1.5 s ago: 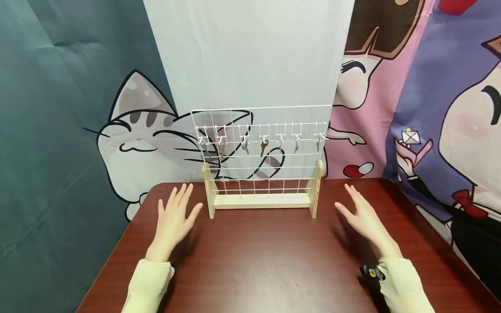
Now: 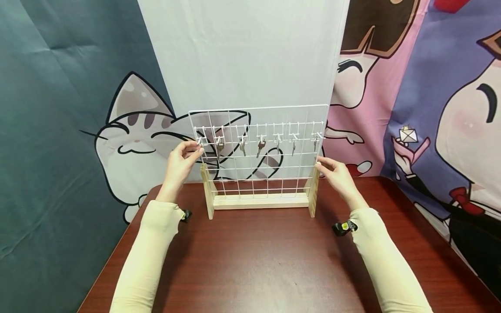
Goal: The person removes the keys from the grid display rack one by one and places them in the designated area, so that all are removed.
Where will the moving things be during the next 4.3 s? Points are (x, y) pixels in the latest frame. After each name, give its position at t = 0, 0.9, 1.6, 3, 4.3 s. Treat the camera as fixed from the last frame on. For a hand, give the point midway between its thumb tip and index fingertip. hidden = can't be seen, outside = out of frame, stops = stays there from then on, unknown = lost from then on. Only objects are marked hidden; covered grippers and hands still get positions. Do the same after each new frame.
silver key: (203, 149) (202, 153) (197, 153) (260, 212) (303, 237)
left hand: (199, 146) (200, 146) (192, 149) (260, 206) (303, 234)

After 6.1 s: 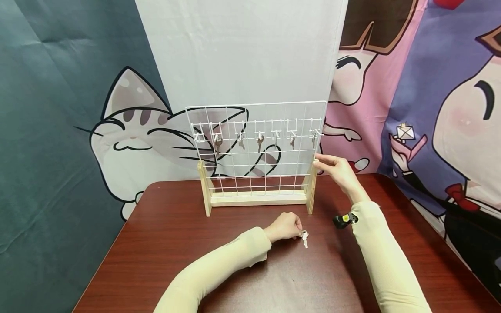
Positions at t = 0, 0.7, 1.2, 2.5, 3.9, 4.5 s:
left hand: (301, 236) (301, 235) (301, 235) (224, 205) (213, 146) (219, 144)

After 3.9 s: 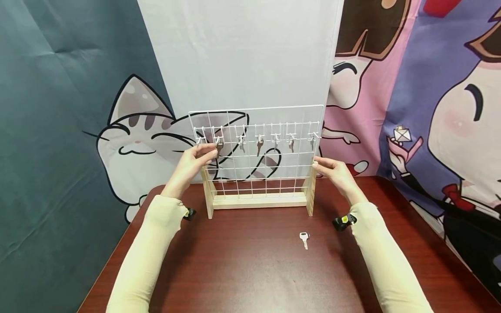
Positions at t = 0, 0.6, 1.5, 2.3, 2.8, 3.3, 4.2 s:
silver key: (220, 148) (222, 148) (220, 150) (218, 152) (217, 153) (225, 173) (250, 214)
left hand: (215, 148) (221, 147) (220, 146) (217, 150) (214, 149) (225, 168) (251, 211)

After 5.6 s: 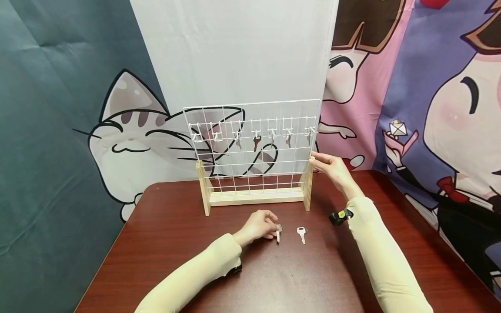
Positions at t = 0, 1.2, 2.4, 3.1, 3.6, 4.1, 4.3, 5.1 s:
silver key: (279, 232) (289, 235) stops
left hand: (279, 228) (289, 231) (286, 234) (286, 233) (270, 215) (239, 174) (231, 159) (237, 144)

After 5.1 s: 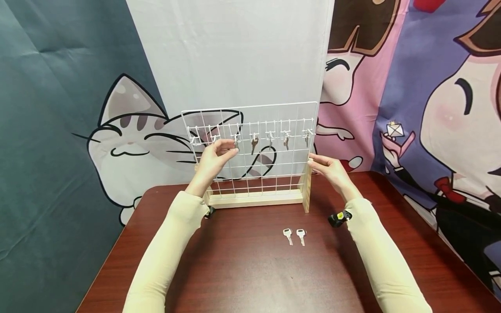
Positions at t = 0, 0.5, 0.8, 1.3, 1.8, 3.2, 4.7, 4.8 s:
silver key: (236, 145) (239, 147) (236, 148) (233, 147) (231, 148) (236, 186) (251, 211) (253, 214)
left hand: (236, 146) (236, 147) (232, 147) (229, 146) (227, 147) (235, 182) (252, 207) (254, 209)

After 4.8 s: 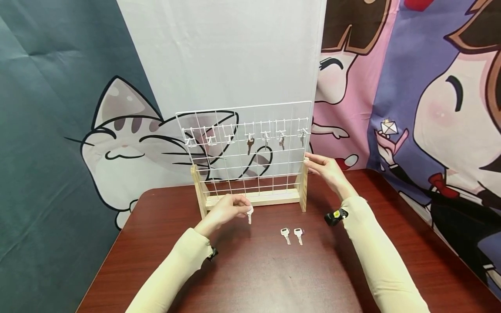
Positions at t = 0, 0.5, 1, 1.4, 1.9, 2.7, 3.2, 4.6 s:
silver key: (250, 214) (258, 223) (265, 231) (269, 234) (270, 234) (271, 234) stops
left hand: (251, 210) (258, 219) (265, 225) (270, 230) (271, 231) stops

